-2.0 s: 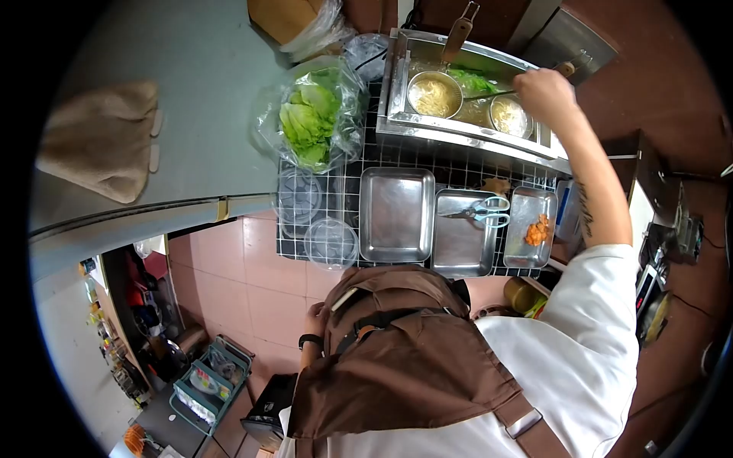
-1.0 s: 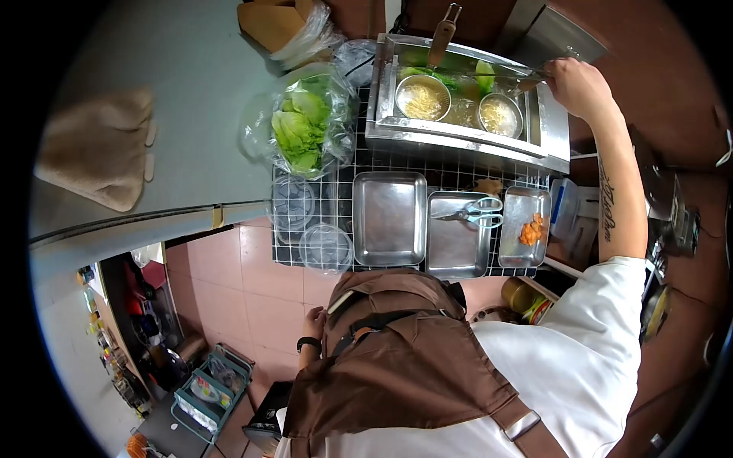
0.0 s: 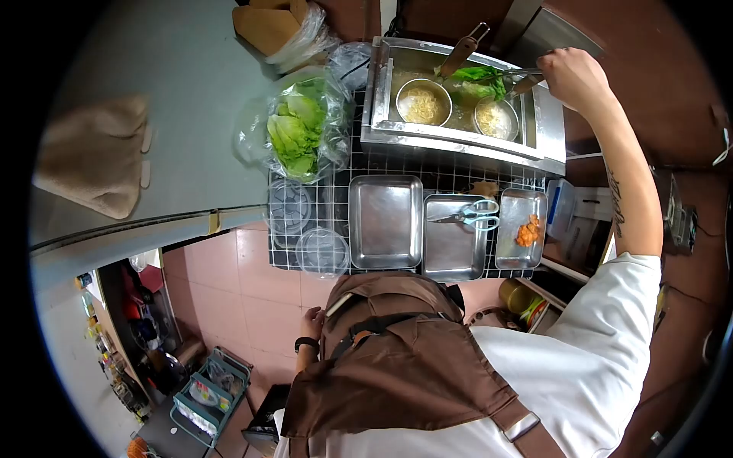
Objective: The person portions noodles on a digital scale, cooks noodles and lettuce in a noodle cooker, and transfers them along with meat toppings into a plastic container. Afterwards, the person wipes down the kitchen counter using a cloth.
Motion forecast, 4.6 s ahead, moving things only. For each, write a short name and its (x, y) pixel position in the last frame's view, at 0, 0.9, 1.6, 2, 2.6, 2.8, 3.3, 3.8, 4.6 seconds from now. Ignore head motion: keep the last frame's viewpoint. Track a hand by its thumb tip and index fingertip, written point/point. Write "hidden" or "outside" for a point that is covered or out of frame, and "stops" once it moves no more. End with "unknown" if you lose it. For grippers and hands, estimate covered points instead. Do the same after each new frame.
metal tongs: (518, 73) (506, 78) (515, 66) (510, 84) (517, 75) (480, 85) (470, 61) (484, 81) hidden
blanched lettuce leaf: (479, 82) (468, 80) (467, 74) (476, 94) (471, 91) (463, 88) (463, 84) (475, 90) (467, 90)
right hand: (549, 75)/(552, 71) (535, 73)/(531, 72) (557, 66)/(557, 66) (533, 72)/(534, 72) (541, 73)/(542, 73) (508, 74)/(507, 77) (495, 60)/(495, 62) (503, 77)/(503, 80) (489, 86)/(492, 86)

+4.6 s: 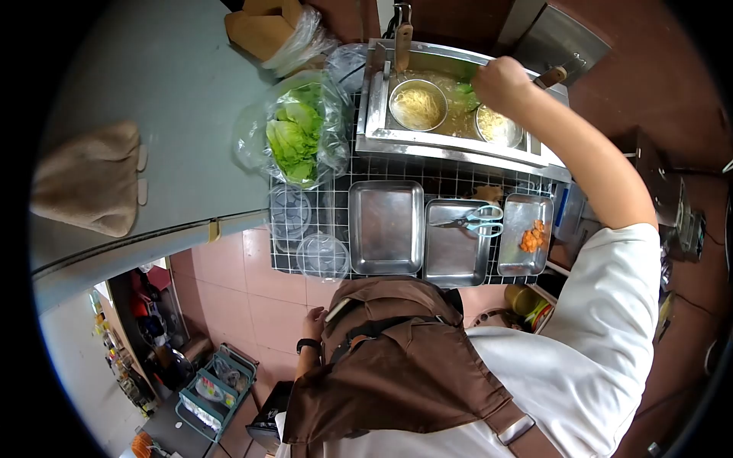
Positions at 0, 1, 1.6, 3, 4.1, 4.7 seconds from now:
metal tongs: hidden (540, 94) (521, 117) (510, 95) (522, 120) (469, 172)
clear round plastic container: (323, 258) (323, 258) (325, 242) (316, 260) (302, 263) (302, 263)
clear round plastic container: (286, 212) (286, 212) (286, 212) (286, 212) (286, 212) (329, 209)
blanched lettuce leaf: (466, 94) (493, 66) (476, 92) (306, 267) stops
blanched lettuce leaf: (421, 86) (421, 86) hidden (453, 106) (470, 96) (378, 171)
left hand: (325, 311)/(322, 307) (305, 274)/(302, 271) (306, 266)/(309, 262) (305, 278)/(303, 279) (275, 231)/(275, 233) (311, 238)/(314, 239)
right hand: (490, 90)/(493, 90) (570, 126)/(569, 115) (564, 168)/(563, 155) (538, 92)/(537, 89) (551, 142)/(551, 133) (502, 200)/(499, 186)

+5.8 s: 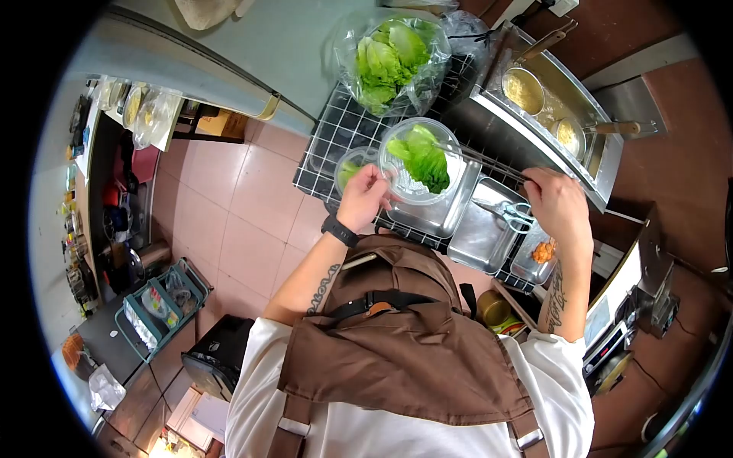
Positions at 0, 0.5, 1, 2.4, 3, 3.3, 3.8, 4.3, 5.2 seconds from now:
metal tongs: (487, 161) (497, 182) (594, 157) (634, 169) (562, 106) (620, 107) (550, 104) (593, 113) (540, 106)
clear round plastic container: (420, 161) (413, 158) (405, 167) (404, 172) (392, 174) (391, 171) (382, 176) stops
blanched lettuce leaf: (420, 158) (417, 156) (409, 166) (409, 170) (395, 171) (396, 169) (385, 173) stops
portion of yellow noodles: (518, 92) (518, 92) (518, 92) (518, 92) (528, 94) (557, 83) (527, 90) (530, 89) (520, 92)
portion of yellow noodles: (566, 135) (566, 135) (575, 140) (596, 133) (571, 133) stops
left hand: (386, 179)/(383, 183) (380, 176)/(378, 178) (371, 179)/(370, 183) (377, 186)/(374, 189) (360, 192)/(358, 194) (364, 188)/(358, 190) (352, 193)/(349, 197) stops
right hand: (530, 183)/(527, 176) (528, 224)/(532, 210) (613, 168)/(611, 172) (650, 191)/(650, 190) (585, 117)/(584, 120) (647, 133)/(644, 132) (583, 117)/(581, 117) (618, 129)/(616, 132) (570, 112)/(568, 115)

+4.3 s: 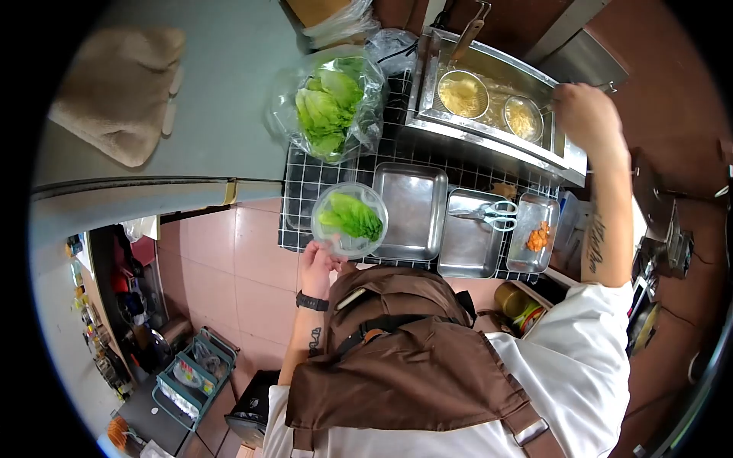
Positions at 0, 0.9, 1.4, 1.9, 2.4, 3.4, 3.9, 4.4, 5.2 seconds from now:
metal tongs: (534, 96) (481, 106) (584, 80) (561, 129) (617, 133) (633, 144) (558, 211) (480, 258) (478, 252)
clear round plastic container: (349, 220) (347, 223) (349, 221) (343, 228) (363, 219) (374, 217) (378, 214) (384, 212) (377, 212)
blanched lettuce leaf: (350, 216) (348, 219) (350, 217) (344, 225) (366, 215) (376, 215) (380, 213) (387, 211) (379, 209)
portion of yellow noodles: (460, 96) (457, 97) (479, 72) (462, 100) stops
portion of yellow noodles: (520, 120) (520, 120) (520, 120) (521, 120) (549, 104) (564, 109) (529, 129) stops
left hand: (327, 243)/(327, 248) (325, 246)/(326, 250) (325, 244)/(325, 247) (322, 255)/(321, 256) (337, 241)/(338, 244) (348, 236)/(347, 241) (344, 228)/(341, 231) (350, 223)/(348, 226) (345, 232)/(345, 237)
right hand: (566, 104)/(565, 107) (512, 102)/(513, 104) (628, 113)/(625, 101) (584, 133)/(584, 135) (644, 158)/(644, 154) (657, 170)/(656, 164) (567, 249)/(571, 248) (481, 263)/(489, 264) (509, 106)/(508, 109)

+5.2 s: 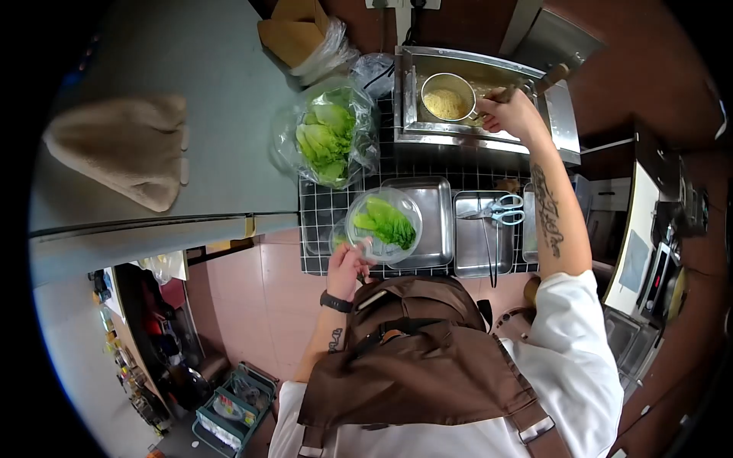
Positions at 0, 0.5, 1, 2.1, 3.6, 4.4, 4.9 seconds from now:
clear round plastic container: (384, 226) (375, 231) (372, 220) (429, 148) (443, 167) (353, 206) (317, 294)
blanched lettuce leaf: (385, 222) (384, 217) (380, 207) (428, 143) (405, 132) (330, 193) (305, 285)
perforated noodle basket with wooden handle: (448, 97) (477, 103) (507, 66) (466, 70) (512, 34) (444, 73) (445, 91)
portion of yellow noodles: (444, 103) (473, 107) (508, 83) (469, 92) (446, 159) (360, 200) (322, 287)
left hand: (357, 247)/(358, 252) (349, 240)/(348, 238) (349, 228)/(349, 205) (392, 161)/(390, 135) (376, 163)/(397, 136) (336, 234)/(327, 200) (320, 317)/(308, 290)
right hand: (481, 103)/(483, 106) (499, 170)/(493, 163) (519, 171)/(517, 159) (500, 193)/(505, 190) (533, 224)/(559, 204) (522, 55)/(514, 51) (451, 38)/(443, 37)

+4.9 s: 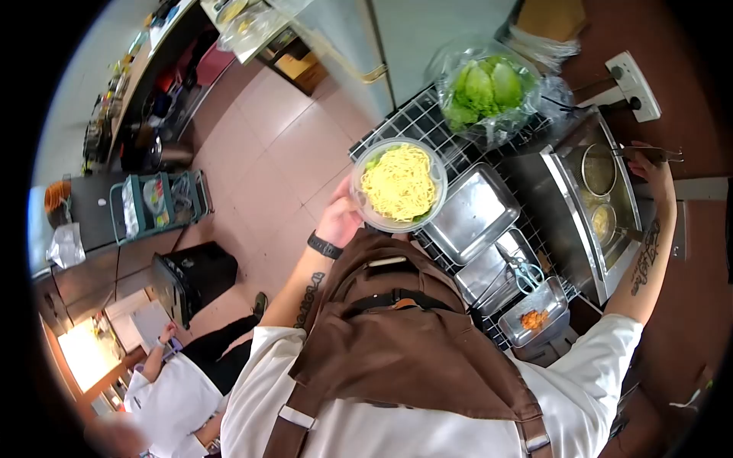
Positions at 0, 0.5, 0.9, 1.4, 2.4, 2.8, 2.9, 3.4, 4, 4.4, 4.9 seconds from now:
clear round plastic container: (421, 187) (421, 187) (421, 187) (421, 187) (532, 237) (563, 231) (563, 231) (557, 233) (582, 235) (625, 237) (648, 269)
clear round plastic container: (399, 184) (357, 167) (421, 124) (424, 130) stops
blanched lettuce leaf: (422, 187) (422, 187) (422, 187) (422, 187) (528, 234) (559, 229) (558, 229) (552, 230) (577, 233) (618, 232) (644, 235)
mesh noodle basket with wooden handle: (602, 222) (602, 222) (602, 222) (602, 222) (620, 246) (650, 253) (643, 256) (636, 252) (636, 249) (659, 237) (697, 250)
portion of yellow noodles: (399, 183) (358, 168) (421, 124) (425, 131) stops
portion of yellow noodles: (600, 222) (600, 222) (600, 222) (600, 222) (620, 241) (650, 253) (639, 253) (631, 251) (636, 243) (655, 241) (645, 263)
left hand: (356, 202)/(365, 171) (331, 183)/(336, 169) (396, 126)/(396, 123) (384, 181)/(382, 179) (506, 239)/(520, 224) (546, 230)/(553, 221) (546, 231)/(552, 221) (546, 238)/(554, 212) (575, 247)/(585, 211) (624, 248)/(632, 226) (645, 277)/(649, 272)
right hand: (640, 153)/(635, 145) (588, 237)/(593, 231) (471, 348)/(477, 343) (608, 305)/(622, 305) (603, 313)/(604, 307) (617, 318)/(618, 313) (622, 318)/(621, 312) (628, 313)/(624, 310) (630, 311)/(628, 307) (606, 333)/(613, 336) (615, 348)/(622, 356)

